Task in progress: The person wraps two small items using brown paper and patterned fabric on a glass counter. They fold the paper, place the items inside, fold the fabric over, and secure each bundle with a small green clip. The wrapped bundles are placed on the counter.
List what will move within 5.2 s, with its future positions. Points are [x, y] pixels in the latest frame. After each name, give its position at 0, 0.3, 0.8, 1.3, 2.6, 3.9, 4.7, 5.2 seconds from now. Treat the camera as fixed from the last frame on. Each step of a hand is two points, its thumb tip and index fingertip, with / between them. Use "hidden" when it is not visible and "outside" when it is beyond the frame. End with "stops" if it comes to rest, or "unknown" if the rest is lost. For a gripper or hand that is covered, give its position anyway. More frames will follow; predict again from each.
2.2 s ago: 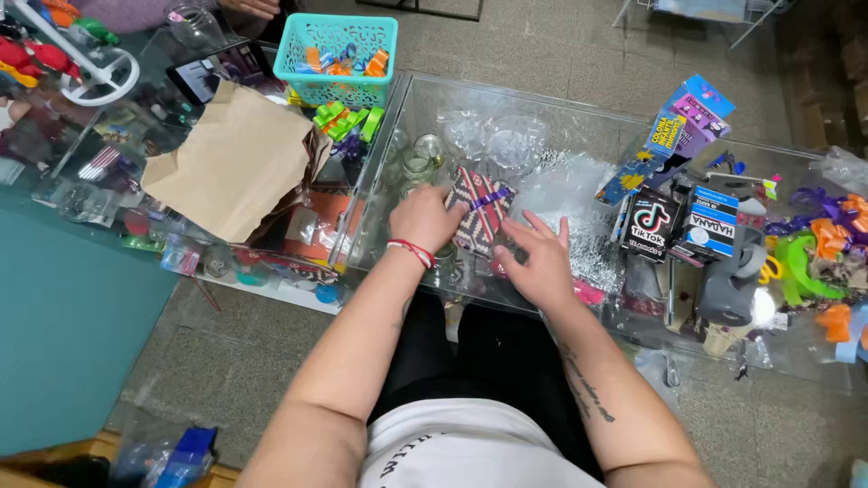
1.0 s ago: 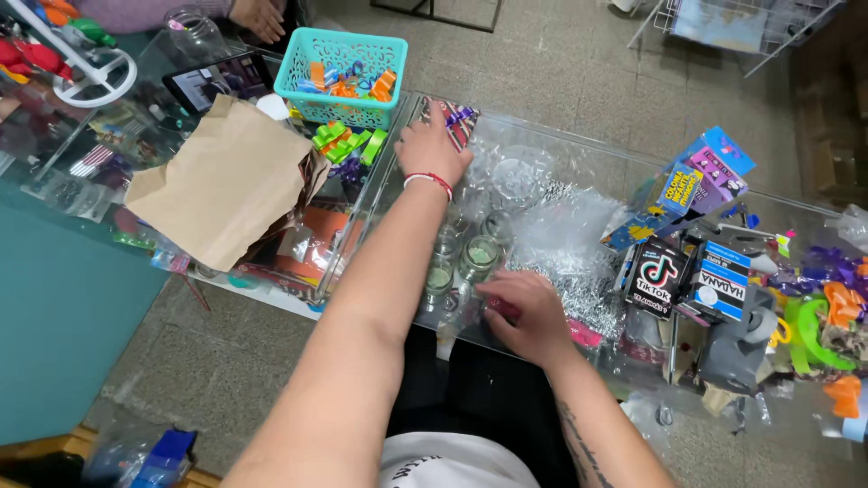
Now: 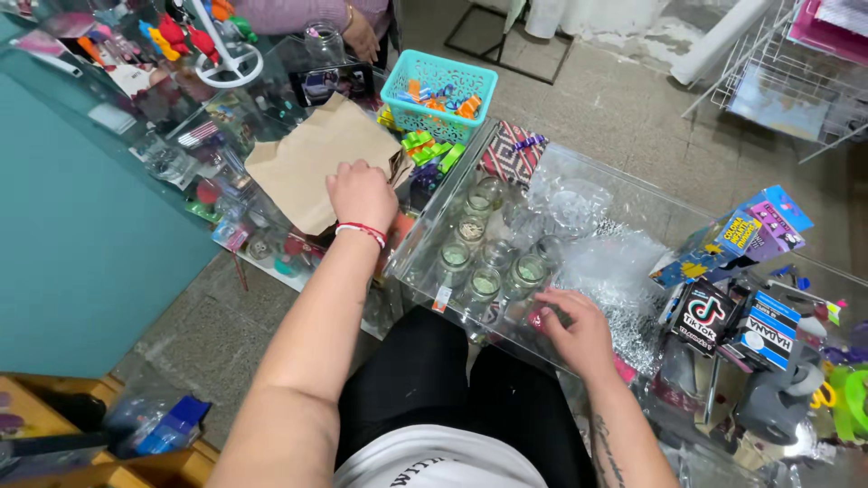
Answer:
wrapping sheet, brown with red patterned side: [320, 163] [314, 165] [326, 130] [464, 181] [536, 253] [559, 277] [557, 278] [546, 278]
blue and yellow Minions cologne box: [708, 249] [708, 249] [708, 249] [708, 249] [708, 249] [708, 249] [699, 240] [551, 282]
left hand: [385, 187]/[377, 186] [368, 177]/[364, 174] [340, 134]/[331, 132] [497, 252]/[503, 249] [517, 298]/[520, 262] [490, 263]/[498, 252] [484, 258]/[492, 255] [484, 261]/[493, 258]
right hand: [546, 312]/[536, 299] [548, 312]/[537, 299] [548, 312]/[537, 299] [550, 310]/[542, 296] [547, 309]/[549, 311] [565, 312]/[571, 281] [736, 246]/[761, 234] [587, 268]/[592, 254]

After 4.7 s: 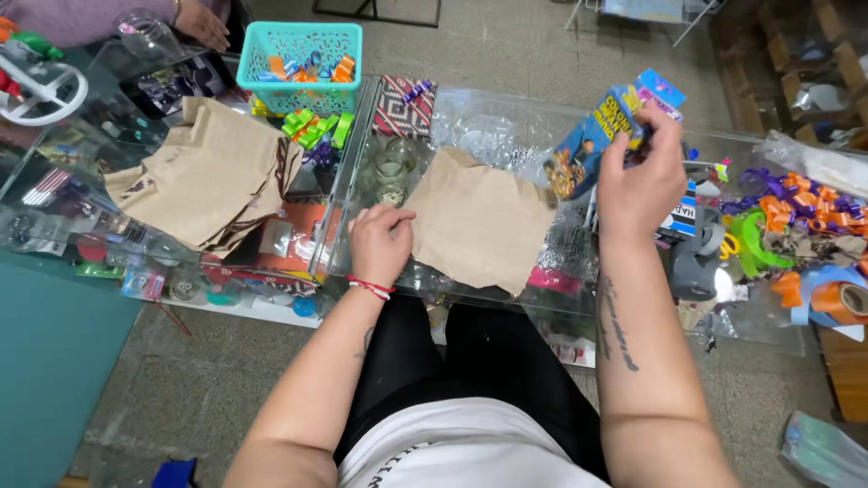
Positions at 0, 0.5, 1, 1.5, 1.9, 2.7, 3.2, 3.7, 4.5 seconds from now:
blue and yellow Minions cologne box: [594, 142] [479, 226] [479, 229] [475, 227] [480, 230] [490, 227] [488, 237] [479, 227] [472, 221]
left hand: [406, 224]/[413, 218] [407, 226]/[415, 220] [405, 225]/[413, 221] [406, 225]/[412, 221] [433, 241]/[442, 235] [473, 258]/[475, 253] [474, 279]/[467, 270] [452, 254]/[445, 248] [434, 238]/[421, 236]
right hand: [624, 138]/[641, 119] [506, 201]/[507, 186] [498, 211]/[503, 183] [488, 233]/[504, 198] [494, 238]/[515, 208] [526, 286]/[517, 273] [512, 264]/[514, 261] [513, 243]/[520, 241] [514, 247]/[523, 243]

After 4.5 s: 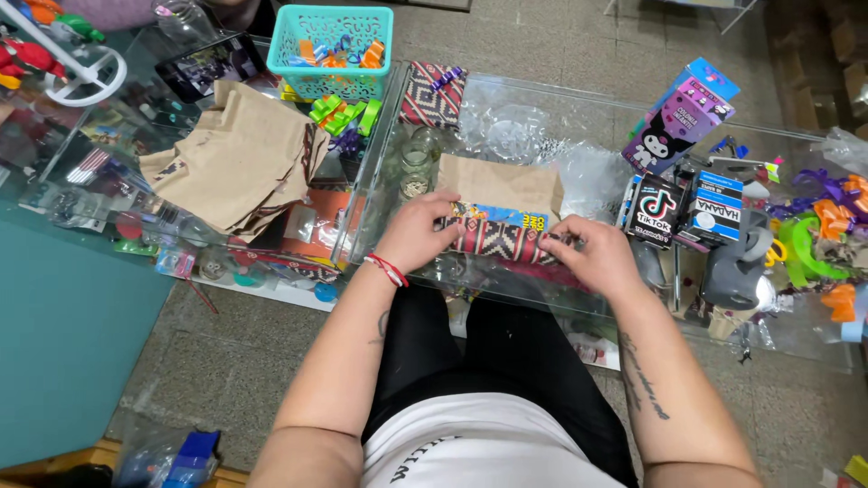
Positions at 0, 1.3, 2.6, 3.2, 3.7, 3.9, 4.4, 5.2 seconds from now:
wrapping sheet, brown with red patterned side: [499, 210] [500, 211] [514, 226] [512, 228] [508, 230] [507, 231] [508, 227] [501, 225]
blue and yellow Minions cologne box: [499, 216] [507, 211] [519, 212] [527, 215] hidden hidden hidden hidden
left hand: [459, 231]/[445, 229] [460, 224]/[453, 220] [492, 196]/[485, 196] [484, 237]/[483, 228] [484, 252]/[487, 223] stops
right hand: [542, 245]/[552, 240] [478, 274]/[481, 229] [479, 274]/[483, 230] [504, 262]/[487, 232] [545, 217]/[531, 180] [544, 213]/[522, 183] [561, 213]/[561, 211] [508, 252]/[499, 227]

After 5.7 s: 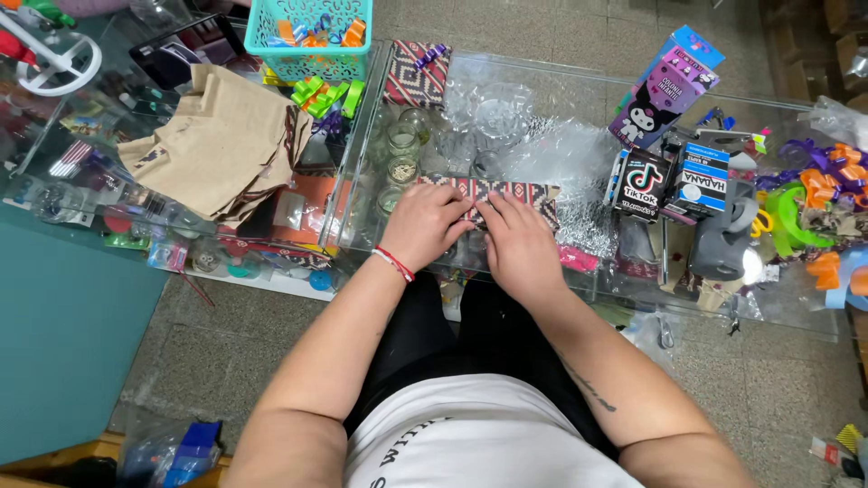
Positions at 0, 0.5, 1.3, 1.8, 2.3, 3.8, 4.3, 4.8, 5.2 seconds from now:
wrapping sheet, brown with red patterned side: [488, 202] [489, 200] [490, 202] [493, 204] [506, 197] [505, 192] [502, 193] [497, 194] [491, 197]
left hand: [469, 225]/[470, 208] [453, 208]/[441, 183] [463, 211]/[472, 198] [478, 215]/[478, 205] [489, 211]/[486, 200] stops
right hand: [488, 238]/[480, 205] [485, 240]/[475, 204] [493, 238]/[478, 199] [619, 260]/[620, 235] [735, 268]/[740, 264] [723, 282]/[718, 278] [716, 282]/[713, 277] [662, 256]/[664, 261] [529, 200]/[521, 164]

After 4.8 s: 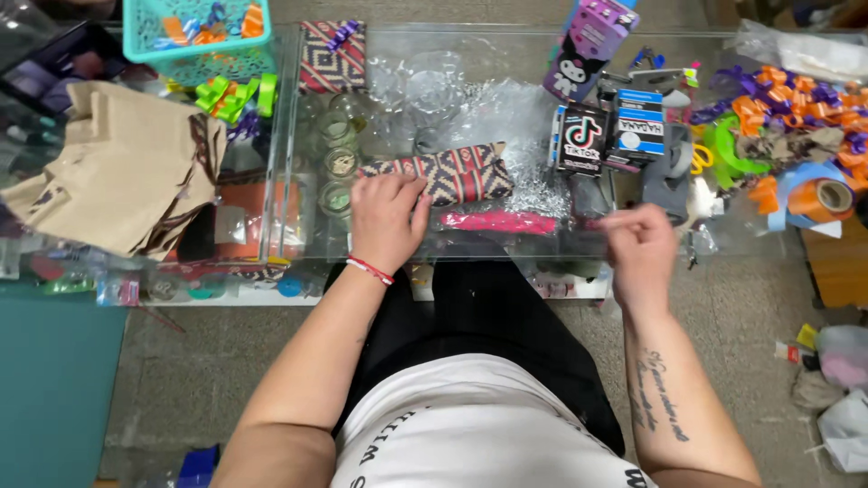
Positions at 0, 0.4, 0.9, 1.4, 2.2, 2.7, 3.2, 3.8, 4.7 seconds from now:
wrapping sheet, brown with red patterned side: [437, 178] [429, 183] [433, 183] [432, 182] [436, 183] [436, 186] [435, 195] stops
right hand: [608, 215]/[611, 220] [468, 180]/[453, 143] [442, 173]/[420, 122] [446, 173]/[421, 121] [485, 178]/[478, 136] [493, 211]/[494, 176] [492, 202]/[496, 195] [522, 203]/[519, 206] [551, 197]/[544, 193]

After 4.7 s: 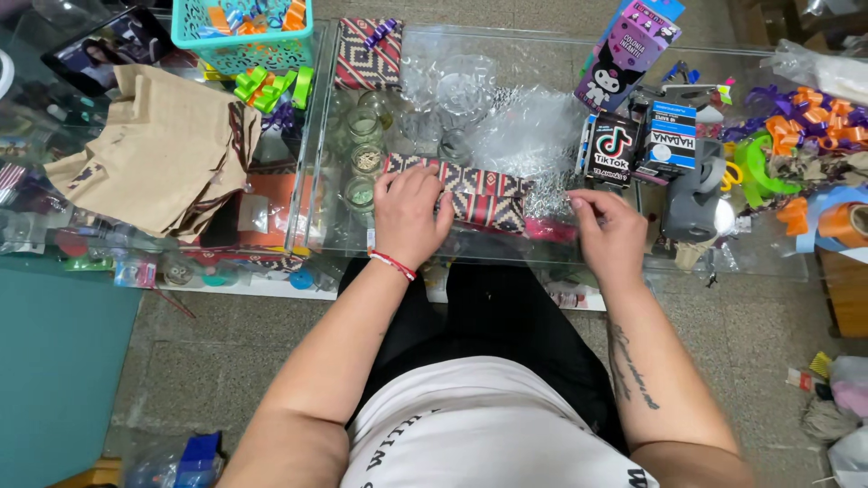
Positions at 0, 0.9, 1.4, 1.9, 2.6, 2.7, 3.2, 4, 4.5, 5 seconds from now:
wrapping sheet, brown with red patterned side: [457, 194] [456, 192] [457, 192] [458, 190] [458, 190] [459, 191] [455, 191] [455, 190] [440, 185] [441, 184]
left hand: [448, 194]/[440, 191] [448, 193]/[441, 191] [448, 193]/[440, 191] [450, 192]/[441, 190] [450, 191]/[442, 190] [450, 191]/[442, 190] [450, 192]/[442, 192] [449, 193]/[441, 193] [502, 201]/[503, 162] [504, 209]/[503, 162]
right hand: [578, 202]/[571, 197] [613, 216]/[598, 207] [633, 209]/[632, 202] [755, 196]/[753, 173] [528, 234]/[528, 203] [504, 241]/[507, 197] [509, 225]/[511, 212] [507, 214]/[512, 202] [502, 215]/[506, 206] [505, 211]/[506, 207]

